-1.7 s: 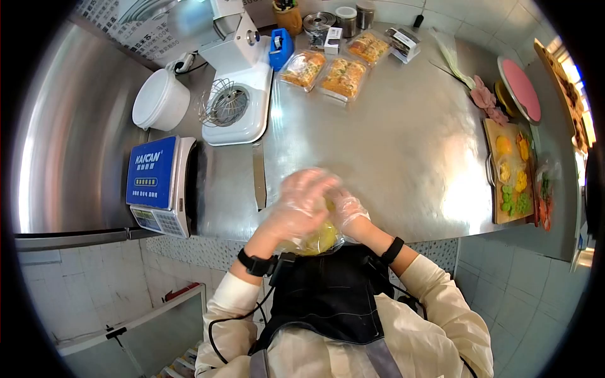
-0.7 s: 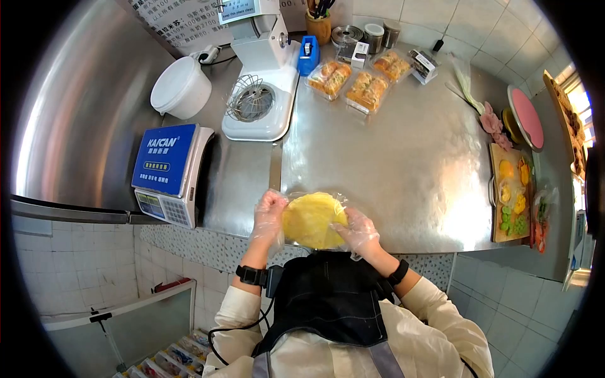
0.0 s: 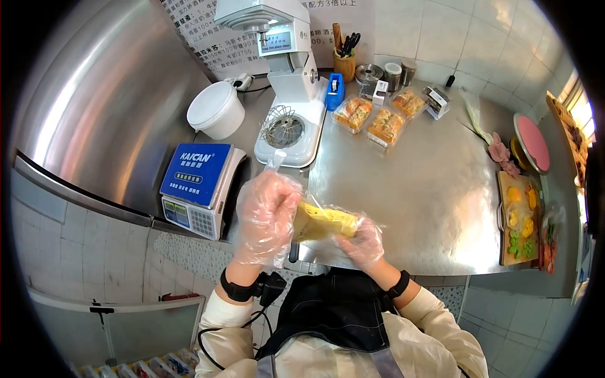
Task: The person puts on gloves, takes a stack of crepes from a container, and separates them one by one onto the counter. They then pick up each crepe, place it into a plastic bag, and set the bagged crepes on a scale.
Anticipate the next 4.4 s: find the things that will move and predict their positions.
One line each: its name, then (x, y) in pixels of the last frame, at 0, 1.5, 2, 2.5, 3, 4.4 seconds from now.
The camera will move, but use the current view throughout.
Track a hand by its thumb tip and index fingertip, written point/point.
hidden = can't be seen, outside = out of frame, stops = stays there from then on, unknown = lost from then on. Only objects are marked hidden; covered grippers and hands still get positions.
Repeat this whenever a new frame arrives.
stack of yellow crepes: (324, 222) (312, 242) (313, 237) (325, 219) (377, 158) (277, 182)
clear plastic bag: (320, 219) (287, 244) (288, 235) (278, 223) (266, 213) (232, 205)
left hand: (297, 191)/(292, 194) (261, 209)/(285, 209) (251, 207)/(272, 199) (229, 214)/(247, 202) (216, 223)/(229, 208) (287, 206)/(298, 184)
right hand: (335, 234)/(338, 215) (343, 240)/(340, 231) (340, 229)/(342, 218) (362, 218)/(358, 205) (407, 150)/(409, 135) (288, 230)/(282, 204)

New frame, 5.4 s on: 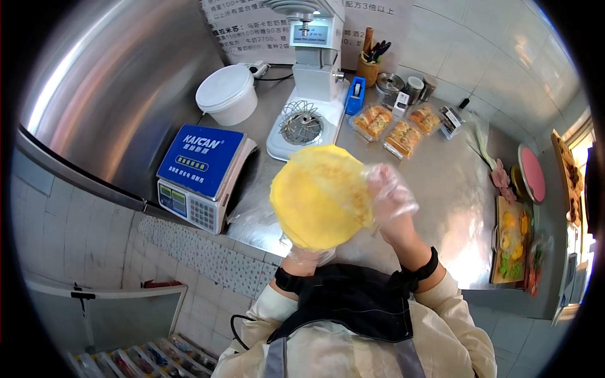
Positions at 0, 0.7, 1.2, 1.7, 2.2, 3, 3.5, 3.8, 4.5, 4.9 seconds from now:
stack of yellow crepes: (320, 198) hidden hidden (313, 183) (321, 193) (333, 203) (304, 214) (300, 212) (324, 196) (320, 184)
pale yellow crepe: (337, 188) (384, 192) (383, 187) stops
thin yellow crepe: hidden hidden hidden hidden (330, 190) (384, 187) (465, 188) (443, 192) (440, 202) (440, 202)
right hand: (364, 179)/(362, 175) (414, 173)/(403, 172) (409, 187)/(412, 180) (316, 226)/(313, 209) (351, 191)/(351, 186) (419, 172)/(404, 164) (480, 185)/(474, 179) (467, 198)/(461, 196) (450, 195)/(449, 190) (326, 240)/(323, 218)

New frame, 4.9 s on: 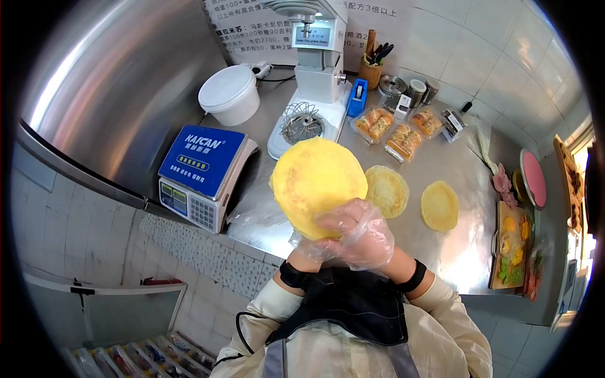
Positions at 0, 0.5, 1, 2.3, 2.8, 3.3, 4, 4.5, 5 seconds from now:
stack of yellow crepes: (319, 186) (327, 191) (330, 207) (315, 227) (314, 228) (328, 204) (285, 219) (310, 200) (328, 219)
lightly browned yellow crepe: hidden (330, 186) (373, 190) (426, 253) (427, 257) (433, 259) stops
left hand: (339, 232)/(335, 208) (335, 215)/(337, 188) (301, 194)/(337, 173) (302, 214)/(316, 198) (293, 225)/(306, 209) (318, 217)/(329, 199) (318, 253)/(314, 230) (327, 242)/(315, 215) (252, 216)/(280, 197)
right hand: (323, 242)/(320, 220) (346, 219)/(345, 218) (411, 178)/(398, 170) (448, 259)/(449, 262) (445, 267)/(453, 265) (359, 254)/(363, 240) (304, 268)/(297, 251) (297, 277)/(299, 212) (374, 199)/(351, 185)

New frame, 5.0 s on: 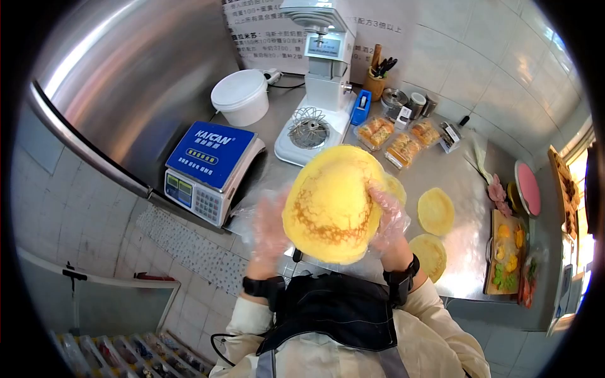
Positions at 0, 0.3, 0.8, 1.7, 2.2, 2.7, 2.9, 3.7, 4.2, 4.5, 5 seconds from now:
stack of yellow crepes: (334, 203) (308, 208) hidden hidden hidden (307, 223) (309, 227) (310, 225) (311, 225) (316, 225) (313, 215)
brown-speckled yellow crepe: (334, 203) (281, 214) hidden hidden hidden (318, 219) (318, 224) (323, 211) (325, 202) (330, 201) (308, 215)
right hand: (376, 185)/(356, 174) (347, 191)/(352, 173) (347, 246)/(330, 237) (378, 197)/(377, 183) (364, 204)/(365, 192) (352, 184)/(358, 168) (349, 187)/(350, 175) (354, 191)/(352, 183) (343, 202)/(346, 183) (345, 196)/(343, 179) (332, 245)/(312, 238)

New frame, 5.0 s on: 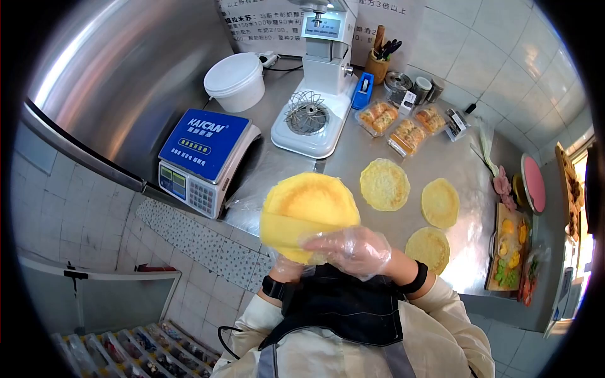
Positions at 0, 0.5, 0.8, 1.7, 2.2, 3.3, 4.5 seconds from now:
stack of yellow crepes: (310, 210) hidden hidden hidden (315, 224) (345, 193) (402, 213)
clear plastic bag: (255, 186) (255, 186) (255, 186) (255, 186) (255, 186) (255, 186) (269, 180)
brown-speckled yellow crepe: (295, 236) (299, 271) (371, 237) (376, 239) (388, 236) stops
right hand: (330, 246)/(308, 240) (357, 258)/(346, 252) (381, 229)/(374, 216) (397, 223)/(398, 218) (363, 207)/(345, 207) (362, 180)/(343, 176) (418, 209)/(400, 203)

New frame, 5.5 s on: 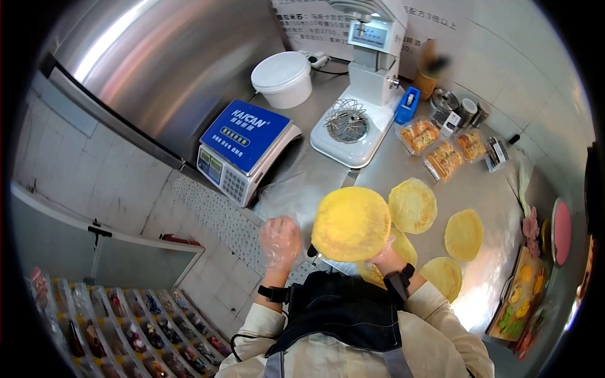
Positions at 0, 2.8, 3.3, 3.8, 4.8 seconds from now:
stack of yellow crepes: (352, 224) hidden hidden (335, 240) (332, 223)
clear plastic bag: (288, 197) (282, 214) (294, 212) (287, 218) (287, 215)
left hand: (294, 222)/(291, 222) (321, 230)/(305, 224) (330, 230)/(323, 226) (297, 240)/(294, 240) (331, 223)/(327, 224)

